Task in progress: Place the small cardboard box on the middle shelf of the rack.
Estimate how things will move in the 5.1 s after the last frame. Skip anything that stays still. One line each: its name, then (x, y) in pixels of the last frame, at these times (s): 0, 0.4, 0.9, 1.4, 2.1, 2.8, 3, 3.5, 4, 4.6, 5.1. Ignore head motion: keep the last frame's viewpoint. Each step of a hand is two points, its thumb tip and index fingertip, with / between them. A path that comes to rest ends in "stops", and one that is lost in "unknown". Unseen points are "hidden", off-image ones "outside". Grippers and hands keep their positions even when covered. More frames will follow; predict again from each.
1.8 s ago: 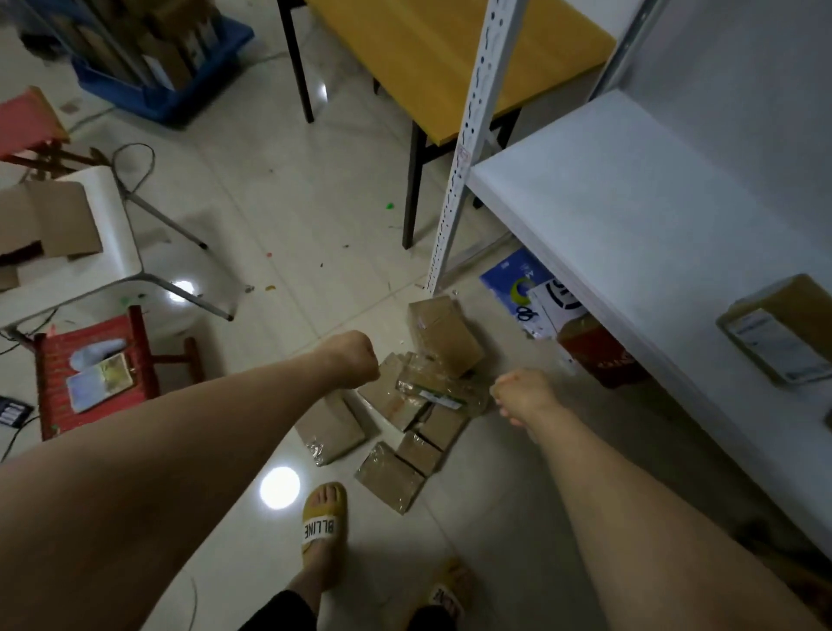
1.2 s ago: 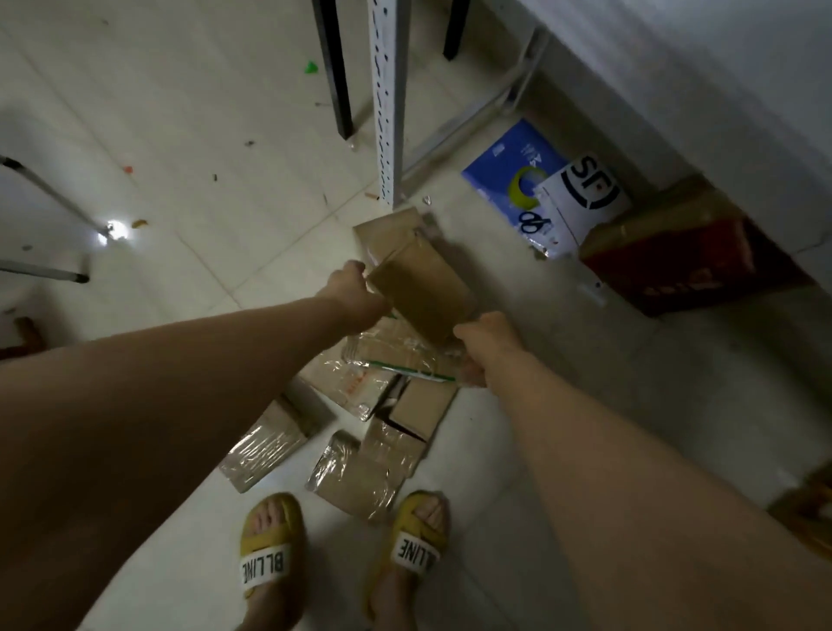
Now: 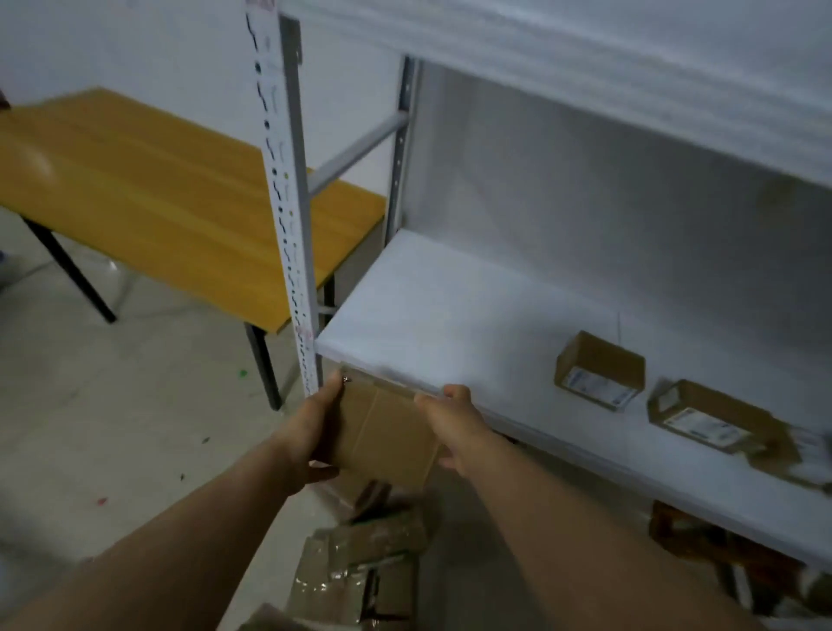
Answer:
small cardboard box marked 2-3-1: (381, 432) (444, 332) (588, 98) outside hidden hidden hidden outside (487, 340) (428, 303) (415, 281)
left hand: (340, 370)/(339, 406) (395, 230)/(383, 295) outside unknown
right hand: (416, 394)/(439, 390) (519, 282)/(536, 299) outside/(757, 92) unknown

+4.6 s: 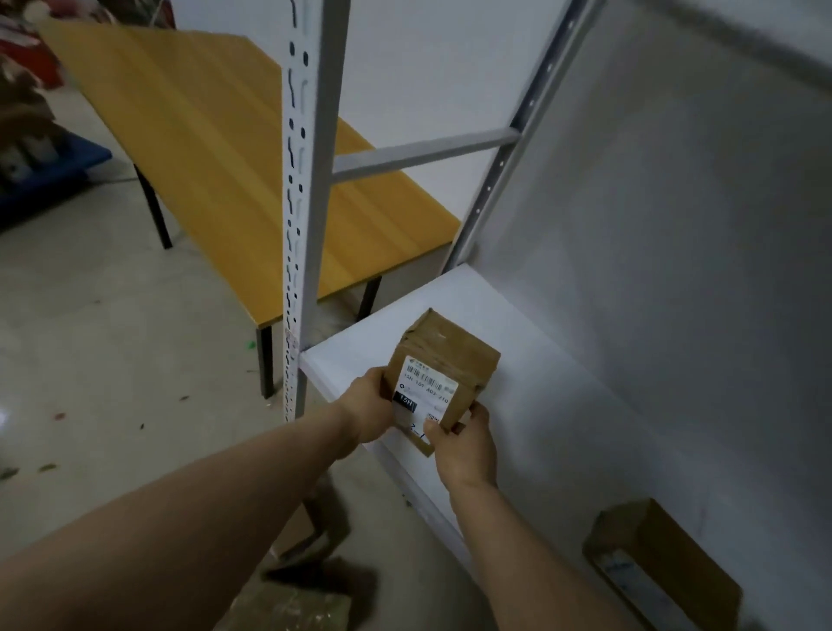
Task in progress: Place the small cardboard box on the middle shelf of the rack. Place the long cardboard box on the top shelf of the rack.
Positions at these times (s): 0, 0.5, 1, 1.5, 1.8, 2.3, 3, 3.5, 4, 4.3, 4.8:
small cardboard box marked 2-3-1: (439, 377) (437, 337) (436, 337) (427, 348) stops
long cardboard box with green print: (286, 609) (286, 609) (286, 609) (286, 609) (286, 609) (286, 608) outside (324, 586) (271, 614) (180, 589) hidden
left hand: (395, 416)/(395, 379) (405, 371)/(404, 343) (405, 364)/(392, 329) (270, 497)/(290, 481) outside/(183, 617) outside (213, 626)/outside outside/(175, 582) unknown
right hand: (429, 422)/(458, 403) (423, 378)/(449, 379) (418, 388)/(458, 391) (335, 493)/(343, 484) (227, 621)/(246, 603) outside outside outside unknown

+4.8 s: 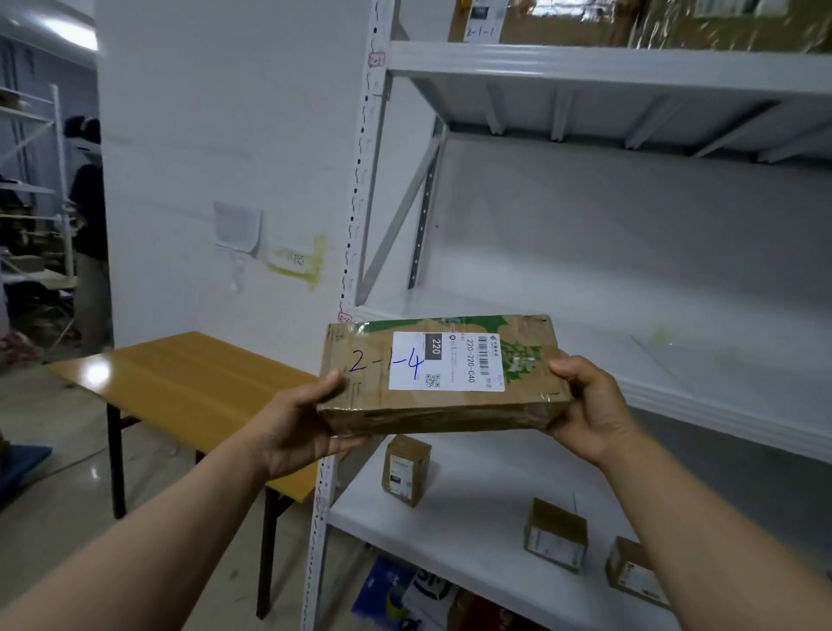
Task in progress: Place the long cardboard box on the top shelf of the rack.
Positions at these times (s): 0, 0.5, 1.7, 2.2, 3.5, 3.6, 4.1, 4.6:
long cardboard box with green print: (442, 373) (500, 351) outside outside outside outside outside outside
left hand: (350, 383)/(368, 383) (429, 331)/(439, 339) outside outside outside outside outside outside
right hand: (543, 369)/(517, 346) (599, 353)/(588, 348) outside outside outside outside outside outside

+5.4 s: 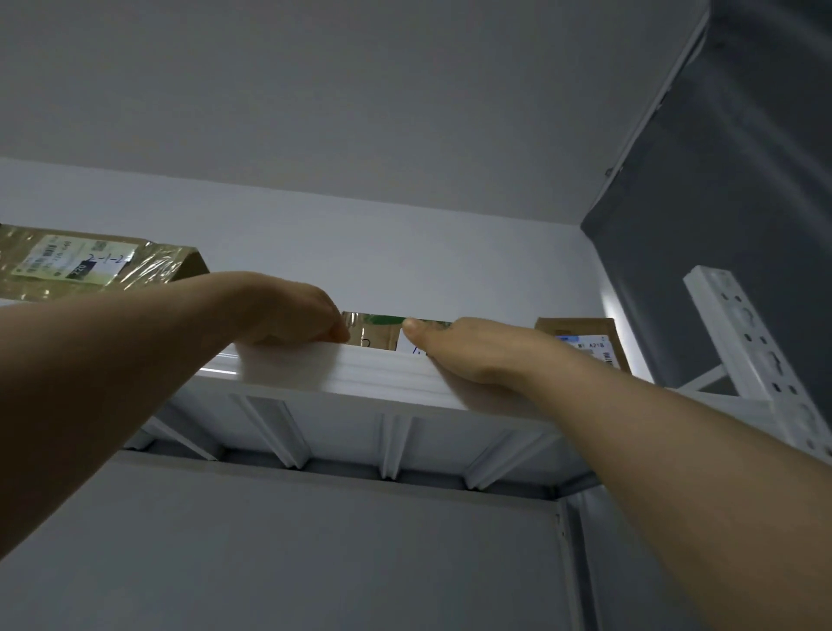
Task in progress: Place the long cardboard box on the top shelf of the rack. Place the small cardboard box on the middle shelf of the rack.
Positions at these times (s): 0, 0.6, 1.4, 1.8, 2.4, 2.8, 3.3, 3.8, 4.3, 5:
left hand: (336, 342)/(339, 356) (311, 274)/(345, 291) unknown
right hand: (408, 317)/(423, 350) (421, 289)/(424, 321) unknown

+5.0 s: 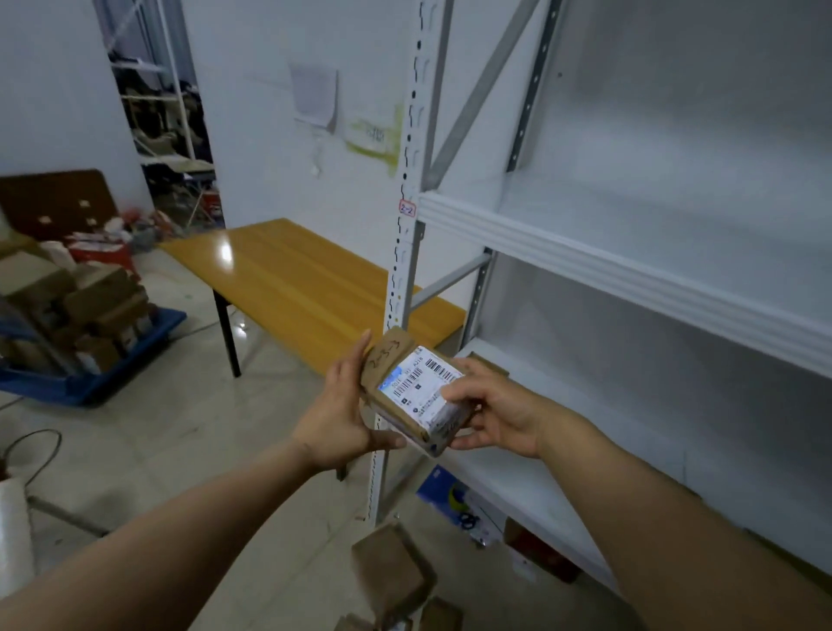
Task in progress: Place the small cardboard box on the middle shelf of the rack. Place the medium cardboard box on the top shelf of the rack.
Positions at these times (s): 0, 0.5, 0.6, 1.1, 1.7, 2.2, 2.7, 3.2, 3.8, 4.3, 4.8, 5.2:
small cardboard box with blue-printed tape, marked 2-3-3: (416, 388) (427, 352) (429, 343) (466, 378) (558, 516) (641, 569) (665, 579) (599, 517) (592, 503) (584, 501) (573, 469) (589, 460)
left hand: (407, 440)/(370, 331) (409, 375)/(402, 347) (410, 369)/(401, 341) (455, 378)/(436, 338) (548, 523)/(537, 490) (625, 576)/(627, 538) (650, 588)/(663, 559) (588, 535)/(589, 507) (579, 529)/(587, 505) (588, 542)/(582, 509) (566, 494)/(554, 477) (578, 477)/(570, 467)
right hand: (439, 399)/(433, 372) (462, 388)/(466, 327) (464, 376)/(475, 323) (476, 413)/(477, 386) (559, 548)/(556, 533) (643, 597)/(652, 565) (659, 602)/(676, 576) (593, 542)/(616, 513) (588, 528)/(615, 499) (582, 531)/(606, 512) (589, 515)/(588, 505) (597, 510)/(592, 499)

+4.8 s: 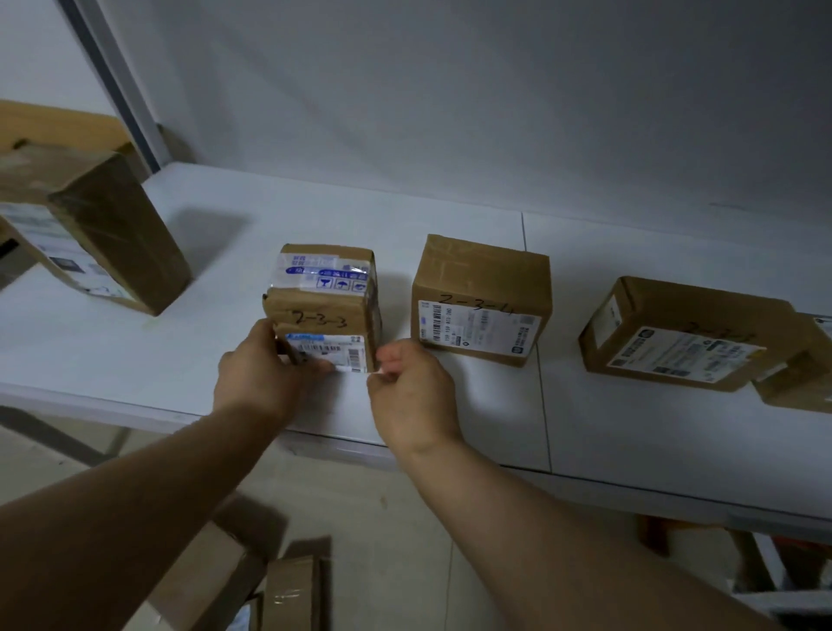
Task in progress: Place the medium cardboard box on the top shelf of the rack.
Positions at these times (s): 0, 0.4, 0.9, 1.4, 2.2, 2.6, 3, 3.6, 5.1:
small cardboard box with blue-printed tape, marked 2-3-3: (324, 307) (357, 278) (365, 278) stops
left hand: (325, 358)/(301, 336) (347, 317)/(333, 306) (307, 352)/(295, 321) (101, 601)/(111, 588) outside outside outside unknown
right hand: (374, 377)/(369, 360) (388, 361)/(381, 344) (372, 376)/(367, 354) (170, 592)/(152, 593) outside outside outside unknown

